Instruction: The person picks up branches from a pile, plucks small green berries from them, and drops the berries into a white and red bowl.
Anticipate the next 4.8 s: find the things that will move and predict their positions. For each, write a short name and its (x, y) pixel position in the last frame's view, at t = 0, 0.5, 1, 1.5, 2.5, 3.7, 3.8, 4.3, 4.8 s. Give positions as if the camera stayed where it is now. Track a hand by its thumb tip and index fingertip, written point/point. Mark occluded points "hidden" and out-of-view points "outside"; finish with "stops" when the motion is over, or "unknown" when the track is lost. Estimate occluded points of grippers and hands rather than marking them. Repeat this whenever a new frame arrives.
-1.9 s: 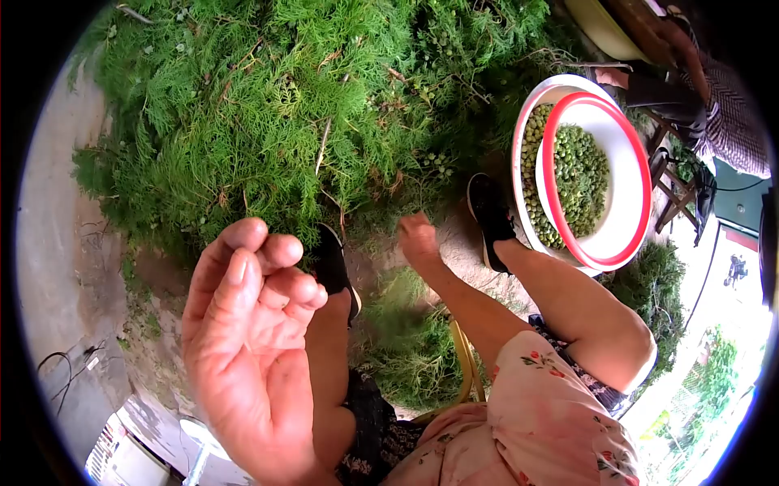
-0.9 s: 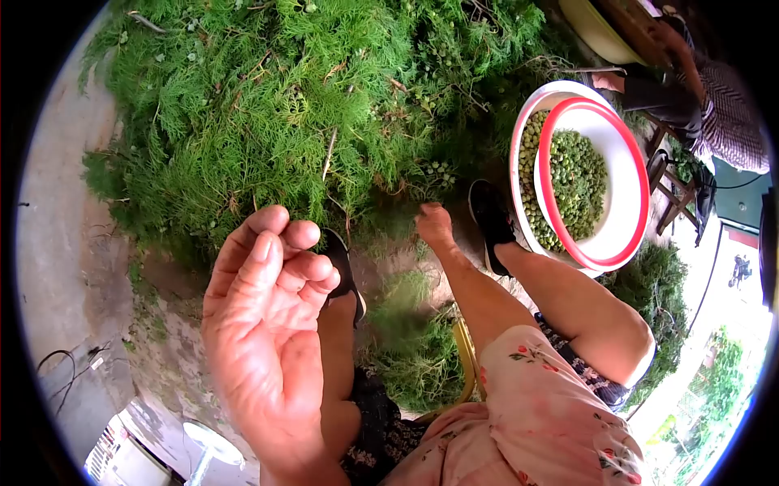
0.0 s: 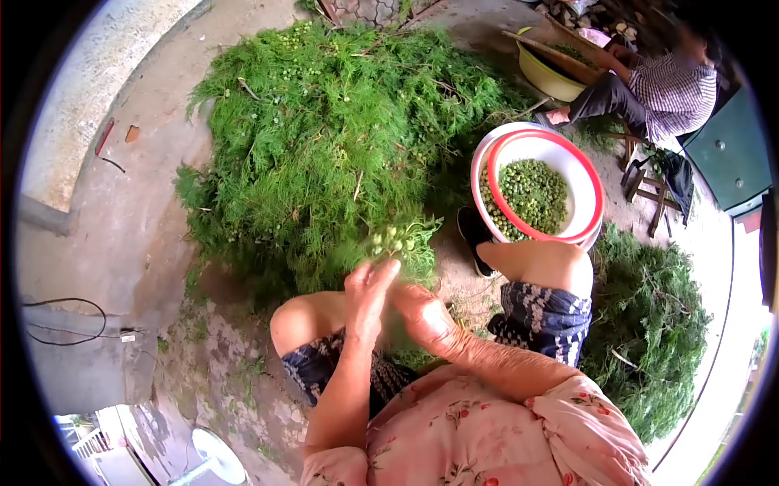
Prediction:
small green cypress sprig with berries: (397, 250) (405, 308) (436, 330) (434, 320) (458, 333) (426, 325) (429, 322) (453, 319) (455, 329)
left hand: (393, 264)/(391, 261) (411, 326)/(406, 318) (440, 336)/(438, 328) (446, 339)/(441, 339) (453, 334)/(451, 331) (458, 326)/(442, 339) (457, 327)/(441, 339) (455, 326)/(453, 323) (449, 322)/(446, 321)
right hand: (406, 317)/(392, 299) (426, 342)/(439, 294) (438, 338)/(441, 305) (438, 315)/(449, 311) (470, 296)/(453, 305) (457, 296)/(457, 305) (454, 290)/(453, 302) (458, 274)/(455, 292) (463, 283)/(453, 297)

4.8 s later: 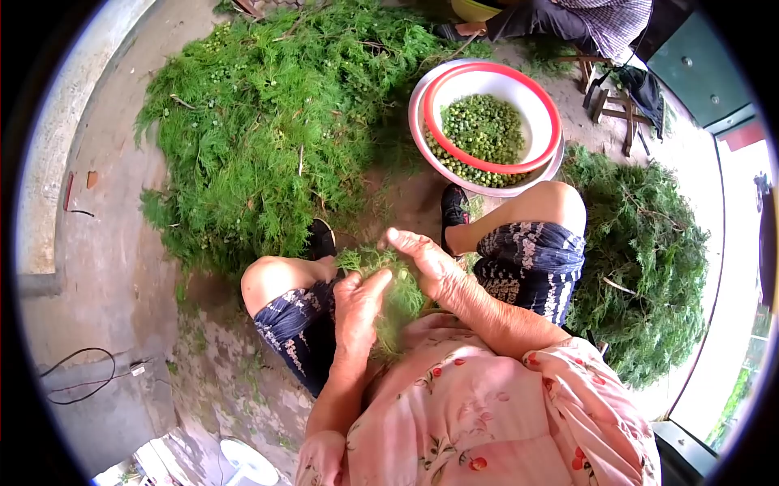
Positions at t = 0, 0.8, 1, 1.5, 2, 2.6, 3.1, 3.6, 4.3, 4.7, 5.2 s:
small green cypress sprig with berries: (385, 277) (388, 262) (377, 255) (362, 239) (364, 228) (359, 228) (367, 229) (369, 220) (342, 217) (335, 220) (335, 213)
left hand: (387, 272)/(384, 272) (404, 271)/(402, 273) (395, 273)/(393, 276) (339, 242)/(338, 246) (347, 234)/(345, 238) (365, 242)/(365, 240) (371, 248)/(367, 250) (380, 246)/(376, 245) (348, 234)/(348, 238) (310, 228)/(322, 237) (308, 224)/(322, 225)
right hand: (392, 228)/(385, 244) (385, 225)/(402, 225) (381, 217)/(401, 222) (537, 98)/(521, 105) (548, 113)/(543, 111) (377, 236)/(377, 232) (386, 241)/(382, 241) (391, 241)/(388, 235) (394, 252)/(393, 246) (502, 130)/(497, 126) (405, 255)/(402, 229)

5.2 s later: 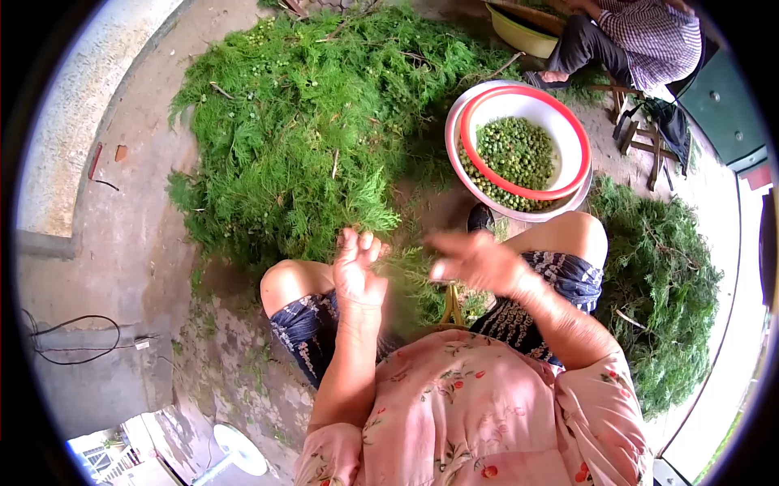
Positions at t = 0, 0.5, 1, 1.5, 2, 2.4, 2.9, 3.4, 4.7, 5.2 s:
small green cypress sprig with berries: (371, 221) (395, 256) (649, 128) hidden hidden hidden hidden hidden hidden hidden
left hand: (344, 228)/(357, 231) (342, 236)/(312, 215) (202, 277)/(192, 266) (281, 281)/(277, 273) (254, 276)/(255, 277) (277, 291)/(267, 278) (294, 275)/(288, 274) (285, 286)/(278, 278) (287, 266)/(281, 257) (338, 251)/(334, 247)
right hand: (436, 270)/(435, 244) (440, 274)/(441, 270) (659, 191)/(649, 185) (601, 169)/(595, 165) (602, 170)/(596, 167) (603, 169)/(598, 167) (601, 169)/(597, 167) (594, 168)/(589, 165) (583, 156)/(579, 156) (579, 154)/(575, 151)

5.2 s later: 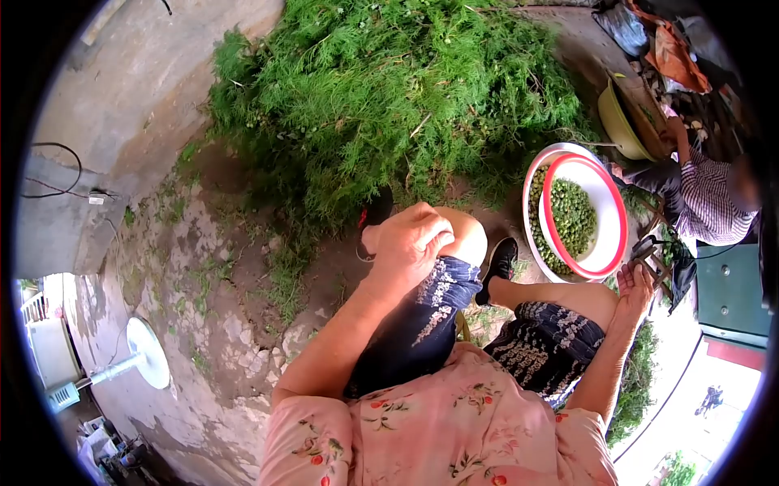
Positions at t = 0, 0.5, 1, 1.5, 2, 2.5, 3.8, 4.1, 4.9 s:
left hand: (450, 234)/(449, 229) (478, 179)/(464, 153) (356, 311)/(351, 299) (392, 236)/(387, 217) (370, 199)/(379, 195) (247, 246)/(249, 241) (271, 171)/(265, 170) (275, 256)/(271, 237) (328, 186)/(326, 180)
right hand: (640, 265)/(637, 261) (640, 263)/(637, 260) (639, 265)/(637, 261) (637, 266)/(634, 262) (643, 280)/(638, 277) (645, 280)/(640, 275) (644, 273)/(640, 267) (644, 272)/(639, 267) (649, 277)/(645, 271)

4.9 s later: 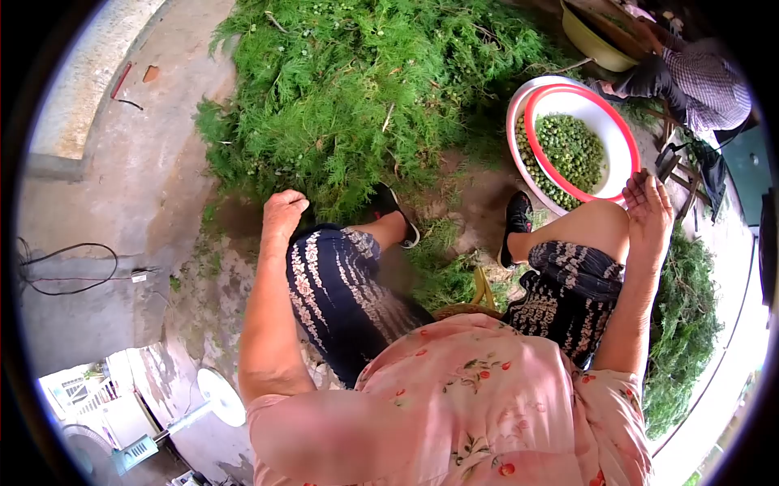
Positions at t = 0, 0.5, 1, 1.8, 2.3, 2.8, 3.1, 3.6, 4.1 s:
large feathery green cypress branch: hidden hidden hidden hidden hidden (371, 36) (371, 36) (346, 20) (315, 53)
left hand: (305, 202)/(303, 198) (413, 217)/(411, 209) (513, 282)/(508, 275) (458, 182)/(449, 180) (453, 96)/(445, 91) (386, 64)/(382, 59) (369, 62)/(365, 57) (327, 70)/(319, 62) (321, 80)/(315, 75)
right hand: (651, 180)/(644, 175) (616, 230)/(614, 222) (570, 262)/(569, 248) (553, 166)/(552, 164) (453, 110)/(453, 107) (382, 68)/(375, 57) (364, 49)/(372, 36) (351, 6)/outside (291, 68)/(279, 58)

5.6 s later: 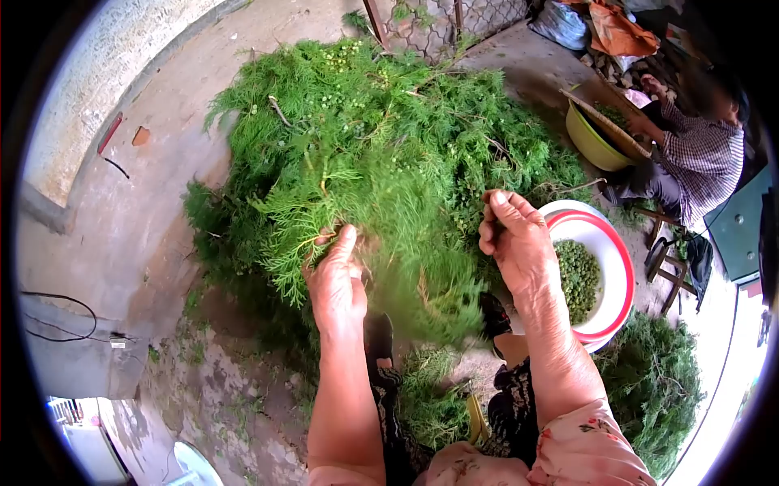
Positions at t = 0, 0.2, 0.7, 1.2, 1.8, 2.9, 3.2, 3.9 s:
large feathery green cypress branch: (377, 231) (374, 232) (364, 217) (380, 212) (377, 211) (395, 207) (394, 210) (370, 242)
left hand: (346, 231)/(330, 233) (336, 229)/(327, 223) (313, 230)/(320, 223) (350, 230)/(354, 221) (377, 233)/(344, 244) (394, 234)/(394, 222) (413, 250)/(393, 238) (348, 221)/(325, 227)
right hand: (498, 196)/(490, 199) (499, 199)/(492, 202) (439, 281)/(440, 282) (433, 248)/(440, 250) (414, 274)/(407, 252) (421, 283)/(446, 219) (435, 285)/(434, 222) (427, 294)/(427, 255)

